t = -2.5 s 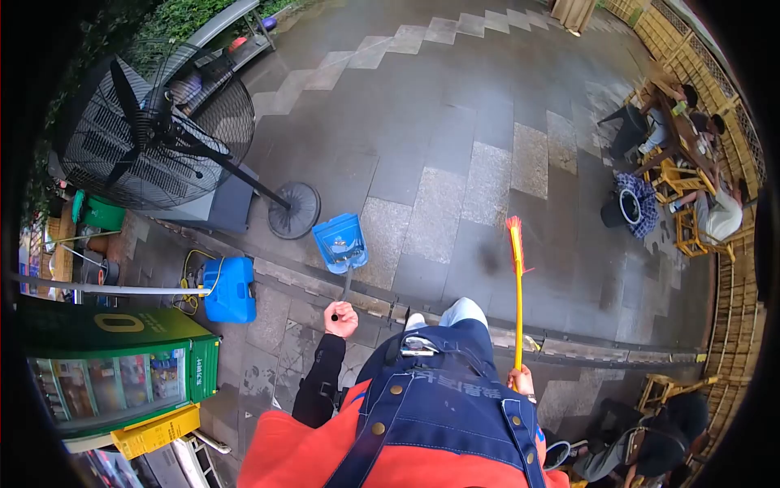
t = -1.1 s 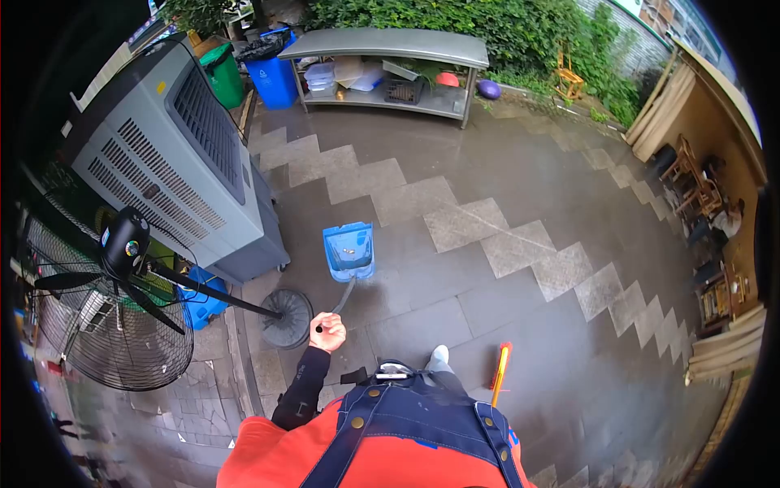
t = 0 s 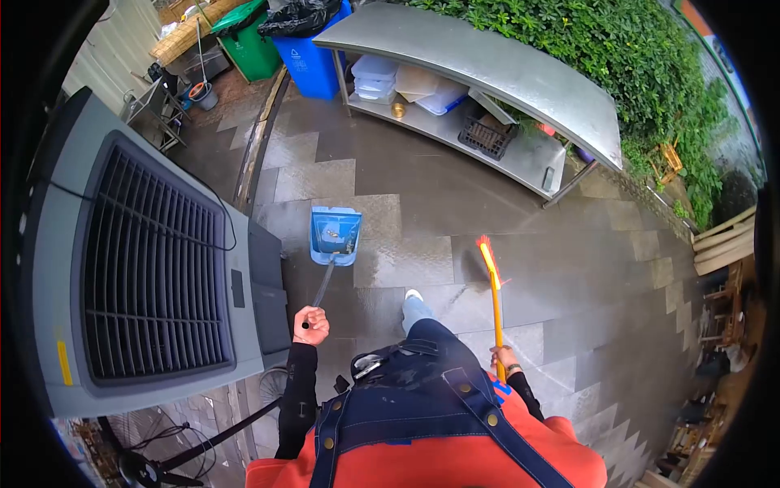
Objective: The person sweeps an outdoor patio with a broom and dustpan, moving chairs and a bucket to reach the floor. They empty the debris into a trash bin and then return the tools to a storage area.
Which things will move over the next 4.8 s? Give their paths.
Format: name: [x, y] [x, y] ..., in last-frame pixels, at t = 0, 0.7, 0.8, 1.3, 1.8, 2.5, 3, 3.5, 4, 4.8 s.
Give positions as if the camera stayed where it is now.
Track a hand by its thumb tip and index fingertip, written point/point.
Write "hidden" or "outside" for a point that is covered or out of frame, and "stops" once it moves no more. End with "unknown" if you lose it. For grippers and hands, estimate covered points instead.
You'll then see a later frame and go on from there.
blue long-handled dustpan: [335, 235] [317, 139] [321, 136] [340, 136] [351, 130] [355, 133] [357, 133] [349, 135] [355, 142] [326, 143]
yellow broom with red bristles: [496, 296] [373, 126] [363, 120] [390, 123] [404, 130] [376, 137] [425, 157] [362, 143] [419, 166] [351, 124]
left hand: [314, 308]/[308, 316] [301, 169]/[295, 172] [303, 166]/[297, 168] [319, 156]/[314, 156] [336, 144]/[331, 144] [343, 142]/[340, 141] [337, 146]/[332, 145] [344, 145]/[339, 145] [331, 157]/[328, 156] [312, 167]/[308, 167]
right hand: [492, 350]/[494, 351] [396, 158]/[402, 160] [385, 146]/[391, 147] [411, 149]/[417, 151] [414, 155]/[420, 160] [390, 152]/[394, 155] [408, 181]/[414, 184] [372, 161]/[374, 164] [396, 190]/[400, 193] [364, 149]/[366, 147]

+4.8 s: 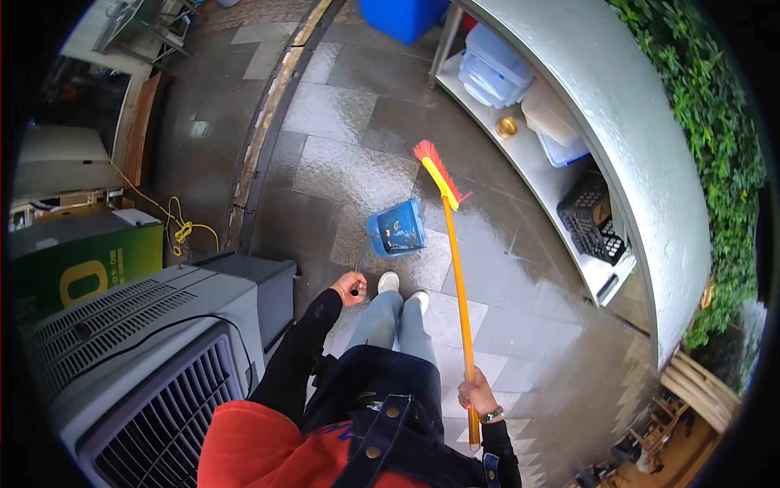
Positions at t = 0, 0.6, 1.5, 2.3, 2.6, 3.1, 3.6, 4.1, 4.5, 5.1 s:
blue long-handled dustpan: [396, 229] [333, 177] [309, 177] [200, 143] [148, 144] [123, 174] [124, 171] [126, 170] [127, 161] [129, 159]
yellow broom with red bristles: [456, 256] [411, 142] [357, 190] [292, 88] [213, 71] [127, 117] [125, 135] [134, 139] [135, 92] [150, 126]
left hand: [365, 279]/[359, 281] [332, 216]/[327, 221] [331, 196]/[326, 201] [212, 212]/[215, 208] [161, 189]/[163, 185] [132, 188]/[132, 194] [128, 182]/[127, 186] [127, 176]/[126, 178] [125, 177]/[125, 180] [132, 162]/[130, 165]
right hand: [462, 388]/[465, 378] [441, 212]/[448, 205] [424, 261]/[425, 253] [352, 163]/[355, 151] [256, 72]/[258, 68] [143, 97]/[148, 94] [136, 124]/[140, 119] [130, 90]/[135, 89] [144, 72]/[147, 70] [151, 100]/[155, 96]

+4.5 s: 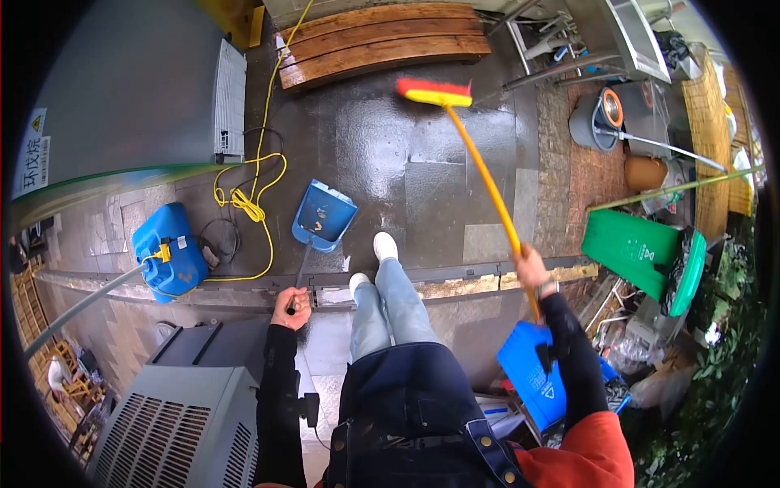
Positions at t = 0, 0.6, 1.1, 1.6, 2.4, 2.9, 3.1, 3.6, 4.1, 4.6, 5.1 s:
blue long-handled dustpan: [323, 216] [330, 222] [339, 225] [367, 230] [381, 257] [374, 260] [369, 261] [368, 260] [362, 262] [351, 264] [333, 268]
yellow broom with red bristles: [479, 165] [401, 265] [442, 216] [434, 291] [431, 323] [476, 283] [427, 289] [469, 328] [426, 331] [438, 316] [397, 318]
left hand: [299, 289]/[295, 294] [327, 256]/[322, 263] [331, 263]/[324, 269] [319, 281]/[316, 286] [350, 296]/[339, 299] [330, 310]/[321, 315] [330, 305]/[321, 311] [317, 317]/[312, 320] [320, 305]/[312, 310] [316, 308]/[309, 313] [298, 331]/[295, 330]
right hand: [514, 254]/[515, 252] [445, 365]/[450, 357] [456, 319]/[462, 308] [472, 412]/[472, 400] [444, 406]/[446, 400] [477, 372]/[482, 364] [431, 379]/[437, 371] [476, 422]/[477, 412] [431, 410]/[434, 405] [446, 415]/[446, 406] [449, 435]/[450, 426]

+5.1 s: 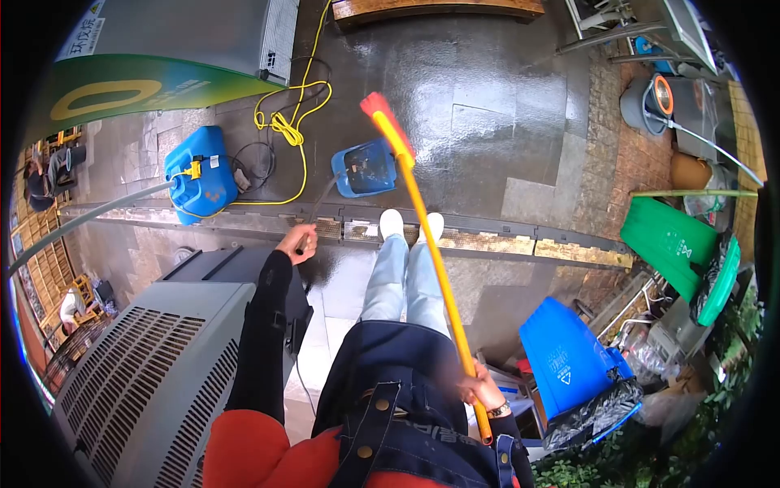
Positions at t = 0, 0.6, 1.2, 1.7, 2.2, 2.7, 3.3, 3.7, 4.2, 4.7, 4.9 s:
blue long-handled dustpan: [364, 168] [331, 118] [344, 159] [341, 175] [349, 167] [438, 151] [627, 290] [641, 422] [599, 418] [617, 418] [616, 426]
yellow broom with red bristles: [425, 226] [513, 256] [453, 173] [378, 218] [456, 227] [541, 354] [477, 423] [462, 425] [456, 426] stops
left hand: [314, 232]/[311, 232] [260, 281]/[275, 263] [286, 244]/[292, 240] [312, 190]/[306, 199] [289, 232]/[294, 233] [349, 280]/[365, 269] [553, 459]/[562, 442] outside [551, 473]/[563, 470] [559, 465]/[572, 467] [564, 470]/[576, 472]
right hand: [461, 381]/[465, 370] [502, 348]/[509, 344] [457, 287]/[464, 283] [403, 319]/[408, 317] [465, 372]/[468, 361] [497, 398]/[498, 402] [448, 438]/[447, 441] [436, 437]/[434, 439] [433, 438]/[430, 440] stops

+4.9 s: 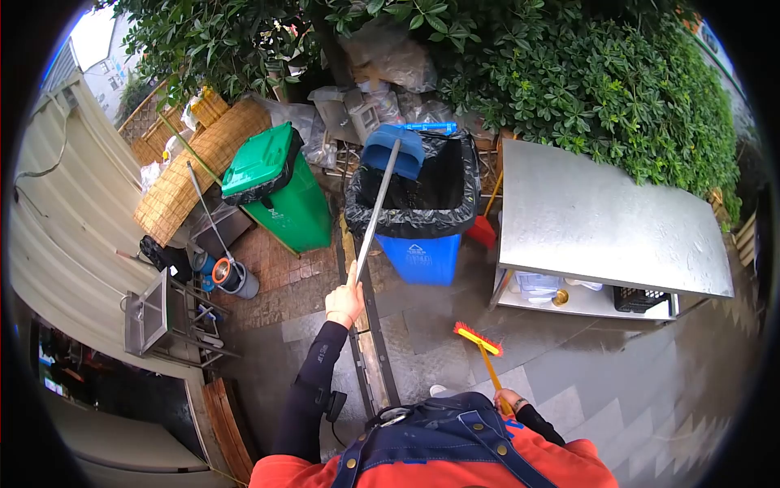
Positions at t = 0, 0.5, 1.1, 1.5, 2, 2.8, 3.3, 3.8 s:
blue long-handled dustpan: [394, 151] [382, 141] [283, 191] [293, 279] [405, 323] [421, 319] stops
yellow broom with red bristles: [489, 364] [485, 361] [479, 346] [464, 343] [448, 343] [417, 317] [412, 292] [399, 292]
left hand: [360, 289]/[353, 265] [347, 275]/[336, 255] [229, 295]/[232, 294] [260, 339]/[261, 341] [379, 324]/[380, 327] [376, 329]/[380, 333] [331, 465]/[331, 466] outside
right hand: [495, 397]/[500, 399] [493, 391]/[497, 392] [497, 375]/[504, 376] [493, 370]/[495, 373] [492, 376]/[489, 375] [446, 328]/[450, 330] [423, 243]/[416, 253] [439, 330]/[444, 327]

